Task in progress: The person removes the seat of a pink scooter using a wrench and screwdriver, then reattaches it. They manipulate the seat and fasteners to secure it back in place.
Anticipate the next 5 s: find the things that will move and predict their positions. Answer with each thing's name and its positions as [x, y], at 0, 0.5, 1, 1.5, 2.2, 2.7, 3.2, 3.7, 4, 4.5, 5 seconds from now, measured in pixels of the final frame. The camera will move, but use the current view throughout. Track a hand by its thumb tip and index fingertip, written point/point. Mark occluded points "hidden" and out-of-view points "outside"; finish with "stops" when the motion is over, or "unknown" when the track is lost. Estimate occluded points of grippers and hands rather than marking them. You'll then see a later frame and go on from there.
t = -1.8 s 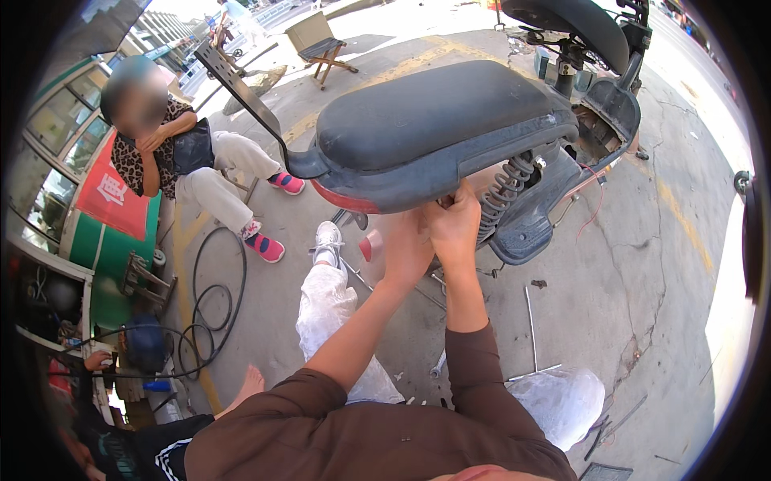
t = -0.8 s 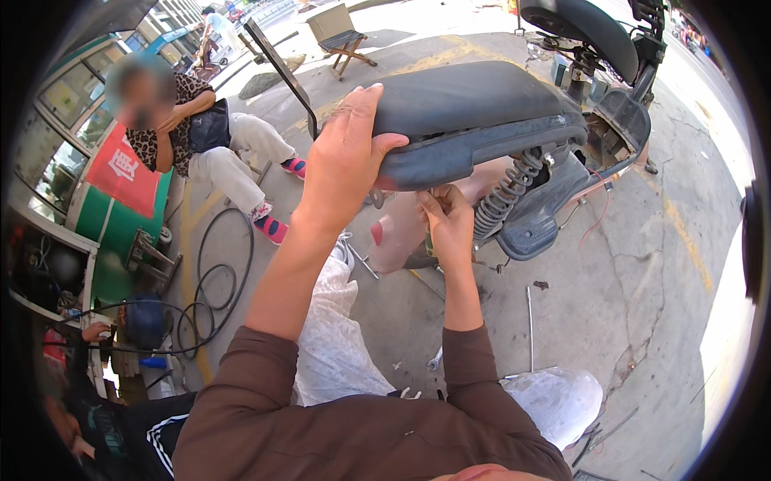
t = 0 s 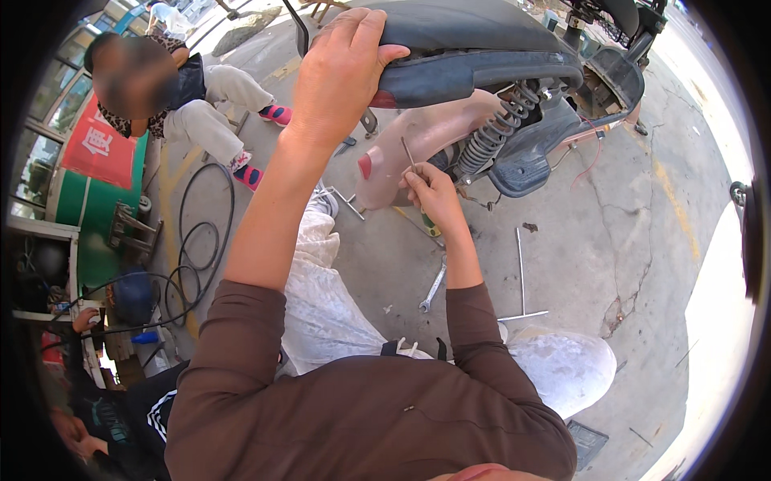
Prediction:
black padded seat cushion: [458, 26] [462, 23] [448, 35] [455, 40] [456, 33] [450, 29] [507, 35] [508, 28] [485, 24] [439, 29] [454, 26]
green and yellow screwdriver: [424, 207] [514, 160] [563, 90] [570, 101] [570, 98] [563, 96] [577, 96] [576, 97] [577, 98] [576, 106] [609, 76]
left hand: [405, 46]/[387, 13] [408, 48]/[391, 9] [344, 55]/[307, 37] [379, 59]/[343, 27] [365, 46]/[330, 21] [362, 41]/[330, 24] [360, 17]/[342, 16] [368, 15]/[347, 18] [372, 20]/[349, 19] [355, 53]/[319, 31] [329, 49]/[319, 43]
right hand: [411, 171]/[406, 176] [536, 94]/[526, 97] [551, 28]/[554, 38] [563, 35]/[553, 36] [564, 35]/[552, 33] [563, 34]/[551, 31] [562, 32]/[555, 28] [567, 35]/[556, 27] [569, 36]/[557, 30] [558, 41]/[545, 34] [640, 78]/[631, 68]

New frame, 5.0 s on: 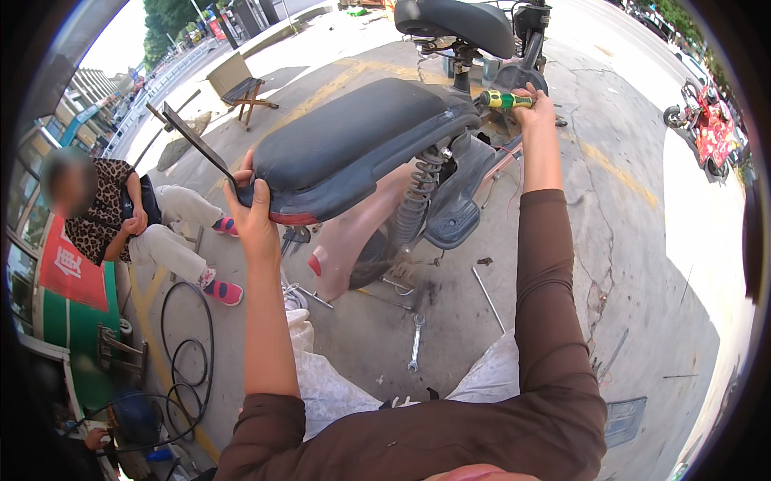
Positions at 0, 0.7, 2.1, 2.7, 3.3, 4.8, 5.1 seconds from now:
green and yellow screwdriver: [506, 100] [461, 92] [473, 159] [471, 157] [475, 155] [458, 158] [462, 107]
left hand: [258, 178]/[249, 172] [256, 185]/[248, 177] [292, 186]/[250, 155] [272, 162]/[229, 159] [286, 158]/[200, 160] [256, 184]/[242, 163] [240, 201]/[228, 173]
right hand: [535, 87]/[524, 82] [490, 74]/[485, 68] [462, 113]/[445, 95] [454, 110]/[436, 93] [456, 113]/[442, 94] [456, 119]/[441, 91] [461, 111]/[445, 99]

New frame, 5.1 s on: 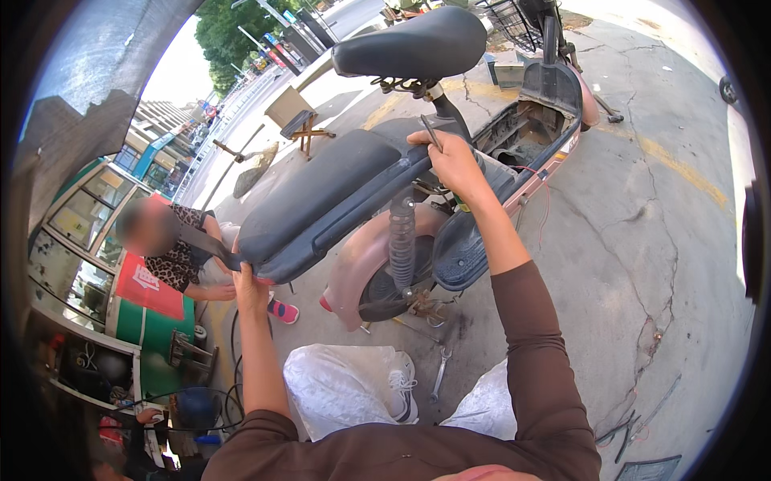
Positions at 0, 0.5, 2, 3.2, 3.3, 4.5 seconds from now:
black padded seat cushion: [316, 190] [327, 181] [284, 215] [286, 217] [290, 211] [287, 193]
green and yellow screwdriver: [436, 142] [416, 167] [336, 218] [403, 136] [403, 150] [392, 188]
left hand: [242, 262]/[242, 236] [221, 283]/[229, 265] [266, 245]/[241, 225] [244, 230]/[247, 207] [261, 217]/[261, 195] [270, 193]/[272, 192]
right hand: [433, 148]/[415, 138] [421, 161]/[401, 144] [312, 230]/[297, 204] [311, 192]/[314, 175] [314, 197]/[312, 183] [314, 201]/[314, 188]

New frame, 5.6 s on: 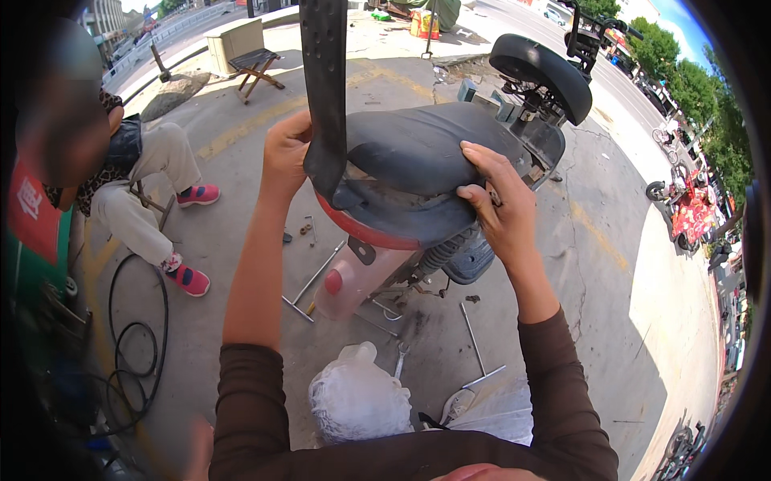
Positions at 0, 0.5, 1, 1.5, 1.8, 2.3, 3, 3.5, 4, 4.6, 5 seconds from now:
black padded seat cushion: [424, 147] [391, 148] [391, 148] [424, 148] [415, 149] [419, 150] [406, 163] [417, 154] [431, 139] [458, 152] [592, 241]
green and yellow screwdriver: [495, 196] [453, 360] [455, 389] stops
left hand: [335, 130]/[337, 119] [296, 155]/[318, 112] [331, 156]/[320, 137] [315, 162]/[307, 163] [333, 161]/[316, 157] [323, 162]/[313, 143] [318, 172]/[279, 134] [386, 223]/[299, 134] [400, 214]/[318, 117] [376, 197]/[313, 120] [335, 166]/[316, 140]
right hand: [470, 183]/[480, 152] [441, 333]/[436, 340] [430, 331]/[432, 334] [508, 111]/[490, 114] [496, 78]/[470, 88] [482, 73]/[447, 89] [457, 67]/[425, 82] [493, 106]/[481, 108] [512, 100]/[494, 100] [551, 140]/[537, 135] [625, 276]/[619, 268]

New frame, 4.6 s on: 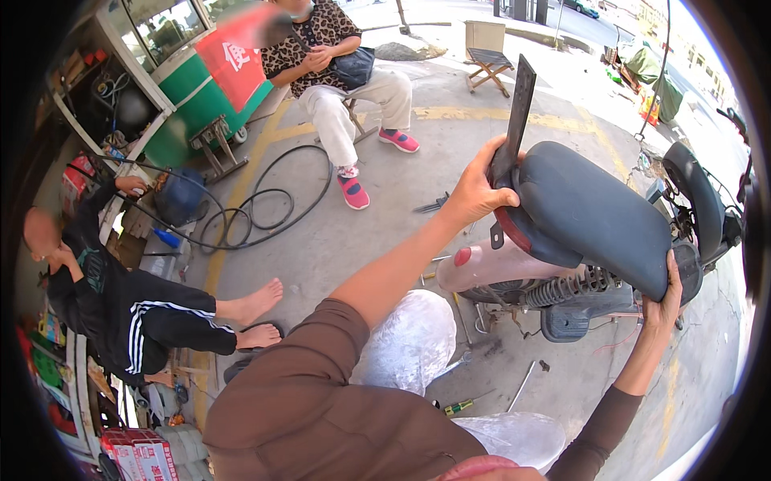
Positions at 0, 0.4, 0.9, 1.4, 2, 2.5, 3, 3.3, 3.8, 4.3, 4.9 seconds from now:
black padded seat cushion: [596, 216] [653, 368] [554, 478] [518, 472] [539, 464] stops
left hand: [525, 203]/[513, 137] [513, 174]/[510, 151] [500, 161]/[502, 146] [501, 161]/[502, 138] [497, 153]/[500, 136] [500, 148]/[497, 129] [511, 165]/[507, 136] [455, 222]/[442, 220] [452, 245]/[446, 264] [449, 238]/[441, 260] [447, 238]/[441, 260]
right hand: [672, 256]/[665, 246] [652, 430]/[654, 419] outside [483, 476]/[485, 478] [610, 432]/[612, 427] [559, 346]/[557, 335] [502, 325]/[513, 313] [509, 330]/[510, 325] [523, 329]/[519, 322] [523, 329]/[518, 322] [527, 335]/[527, 329]

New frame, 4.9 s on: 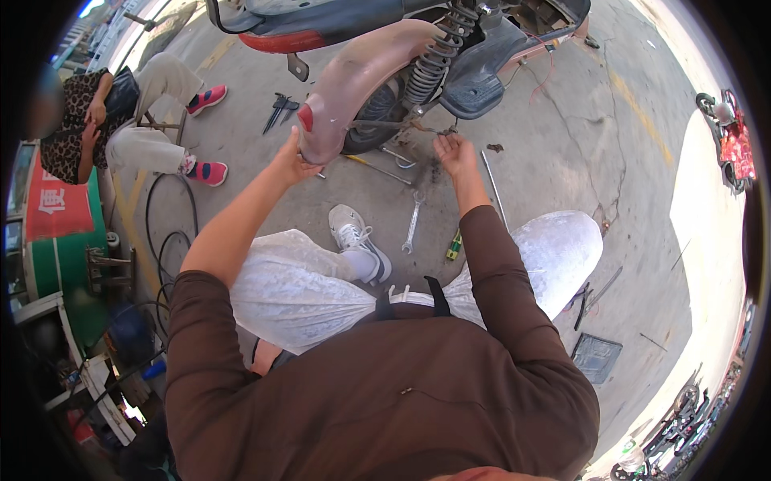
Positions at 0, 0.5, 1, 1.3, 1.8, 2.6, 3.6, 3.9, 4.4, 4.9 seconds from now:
green and yellow screwdriver: [457, 243] [457, 243] [457, 243] [459, 234] [499, 210] [489, 192] [489, 192] [514, 194] [516, 192] [435, 179]
silver open-end wrench: [413, 224] [413, 224] [413, 224] [413, 224] [410, 222] [409, 214] [403, 217] [402, 209] [416, 211] [398, 222]
long silver T-handle socket wrench: [495, 191] [495, 191] [495, 191] [495, 191] [495, 191] [489, 172] [495, 175] [515, 177] [514, 174] [434, 158]
left hand: [296, 126]/[314, 146] [298, 135]/[313, 150] [325, 195]/[317, 195] [399, 203]/[387, 203] [404, 237]/[390, 226] [402, 233]/[395, 229] [400, 231]/[390, 227] [397, 225]/[391, 223] [410, 229]/[403, 227] [398, 228]/[396, 230]
right hand: [453, 135]/[448, 131] [457, 125]/[447, 127] [460, 208]/[469, 215] [446, 239]/[455, 238] [497, 220]/[502, 217] [474, 205]/[490, 198] [482, 209]/[486, 205] [505, 208]/[508, 205] [503, 204]/[509, 203] [414, 189]/[417, 189]

